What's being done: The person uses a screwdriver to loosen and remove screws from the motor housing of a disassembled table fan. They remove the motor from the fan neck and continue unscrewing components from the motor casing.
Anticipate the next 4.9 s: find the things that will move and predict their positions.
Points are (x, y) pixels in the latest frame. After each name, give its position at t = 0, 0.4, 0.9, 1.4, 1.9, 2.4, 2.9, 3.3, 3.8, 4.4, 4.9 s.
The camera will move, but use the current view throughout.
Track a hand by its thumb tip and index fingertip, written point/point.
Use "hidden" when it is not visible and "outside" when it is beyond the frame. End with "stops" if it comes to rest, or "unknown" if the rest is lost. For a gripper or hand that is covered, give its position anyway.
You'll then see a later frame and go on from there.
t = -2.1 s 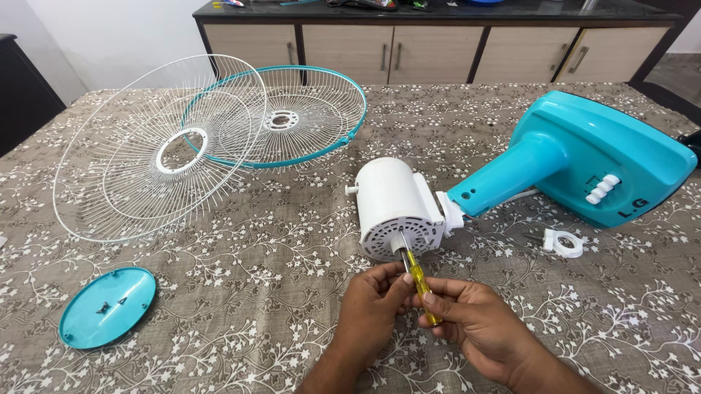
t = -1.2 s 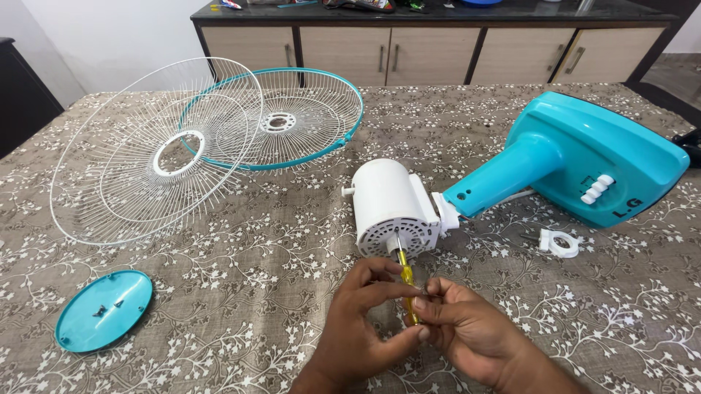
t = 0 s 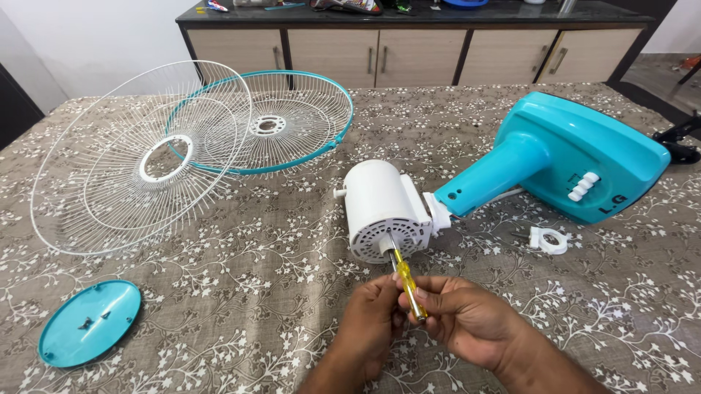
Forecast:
yellow-handled screwdriver: (405, 277) (414, 272) (412, 266) (415, 262) (418, 262) (423, 261) (415, 251) (421, 255) (422, 257) (422, 253) (417, 251)
right hand: (419, 293)/(400, 286) (423, 284)/(421, 279) (405, 276)/(416, 284) (407, 266)/(410, 272) (429, 250)/(414, 270) (412, 263)/(428, 267) (421, 243)/(436, 270) (413, 256)/(427, 254) (417, 260)/(429, 242) (420, 262)/(421, 252) (426, 253)/(430, 234)

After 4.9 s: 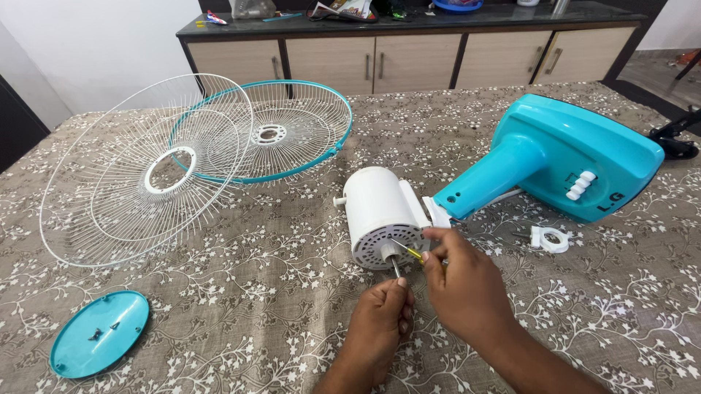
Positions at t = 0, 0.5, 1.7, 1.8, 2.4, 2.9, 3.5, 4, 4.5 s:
yellow-handled screwdriver: (418, 256) (411, 253) (412, 283) (412, 282) (410, 281) (406, 283) (407, 285) (402, 283) (400, 281)
left hand: (404, 282)/(409, 305) (405, 281)/(410, 304) (399, 282)/(412, 305) (399, 283)/(411, 305) (398, 283)/(410, 306) (401, 287)/(410, 307) (440, 333)/(402, 266) (438, 336)/(396, 269) (423, 330)/(397, 259)
right hand: (427, 258)/(431, 238) (420, 266)/(421, 258) (422, 289)/(406, 287) (424, 289)/(408, 286) (421, 286)/(407, 287) (403, 289)/(409, 283) (412, 288)/(402, 287) (420, 301)/(397, 300) (410, 294)/(401, 298)

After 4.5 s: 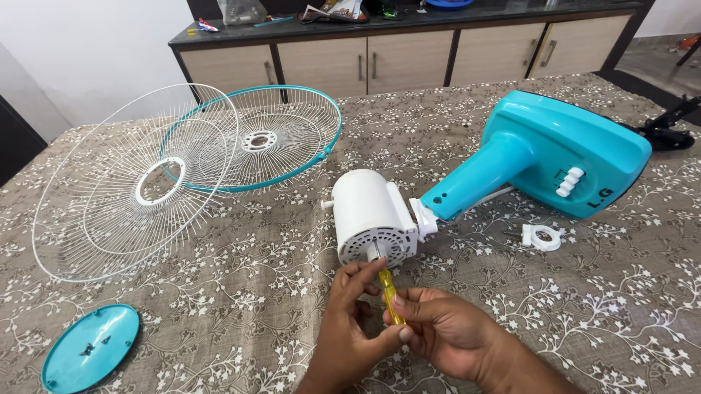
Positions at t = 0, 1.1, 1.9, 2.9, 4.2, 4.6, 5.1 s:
left hand: (409, 334)/(384, 262) (414, 336)/(379, 267) (414, 339)/(385, 280) (415, 341)/(381, 302) (405, 325)/(388, 318) (405, 330)/(394, 317) (394, 324)/(397, 311)
right hand: (399, 297)/(391, 301) (407, 290)/(386, 304) (391, 301)/(385, 302) (407, 302)/(394, 304) (392, 309)/(386, 309) (407, 297)/(386, 309) (394, 310)/(387, 318)

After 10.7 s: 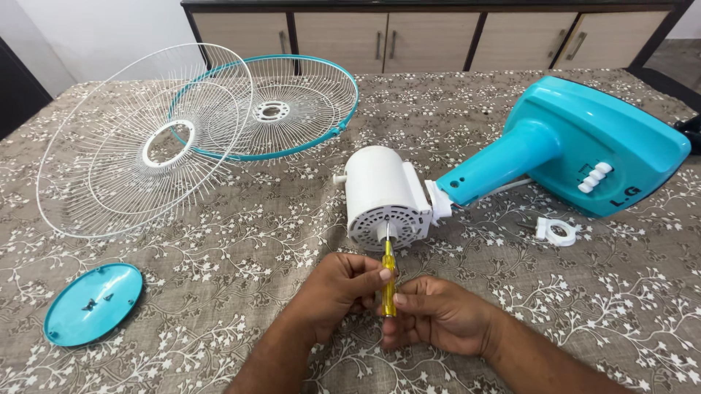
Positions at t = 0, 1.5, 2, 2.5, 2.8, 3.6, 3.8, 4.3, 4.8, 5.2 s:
yellow-handled screwdriver: (389, 268) (436, 240) (426, 232) (426, 229) (424, 230) (442, 218) stops
left hand: (388, 271)/(388, 281) (368, 254)/(363, 250) (370, 225)/(351, 204) (373, 232)/(349, 206) (374, 230)/(361, 204) (383, 230)/(380, 219) (390, 228)/(382, 220) (389, 222)/(379, 217) (390, 230)/(383, 232) (281, 254)/(273, 253)
right hand: (399, 294)/(384, 308) (439, 252)/(437, 242) (424, 240)/(422, 218) (430, 235)/(430, 220) (427, 234)/(427, 220) (452, 227)/(441, 227) (431, 229)/(436, 230) stops

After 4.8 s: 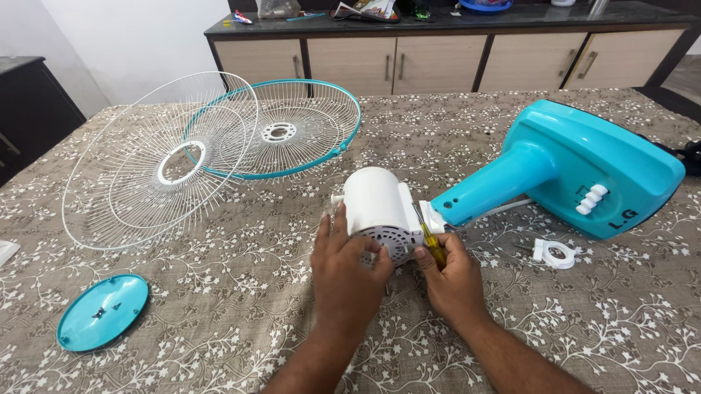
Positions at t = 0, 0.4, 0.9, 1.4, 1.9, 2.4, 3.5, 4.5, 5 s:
yellow-handled screwdriver: (432, 240) (431, 241) (432, 243) (432, 241) (432, 244) (445, 239) (362, 297) (367, 296) (367, 292)
round teal fan cap: (103, 312) (103, 312) (103, 312) (103, 312) (107, 312) (190, 286) stops
left hand: (382, 250)/(374, 252) (277, 270)/(270, 270) (178, 291)/(169, 295) (124, 312)/(104, 316) (125, 336)/(123, 332) (199, 317)/(199, 313) (353, 290)/(350, 269) (370, 345)/(370, 276) (372, 340)/(370, 278)
right hand: (417, 248)/(426, 248) (419, 248)/(427, 248) (418, 250)/(427, 250) (418, 250)/(426, 251) (417, 251)/(426, 252) (454, 245)/(437, 245) (365, 300)/(350, 304) (376, 306)/(361, 297) (378, 301)/(369, 299)

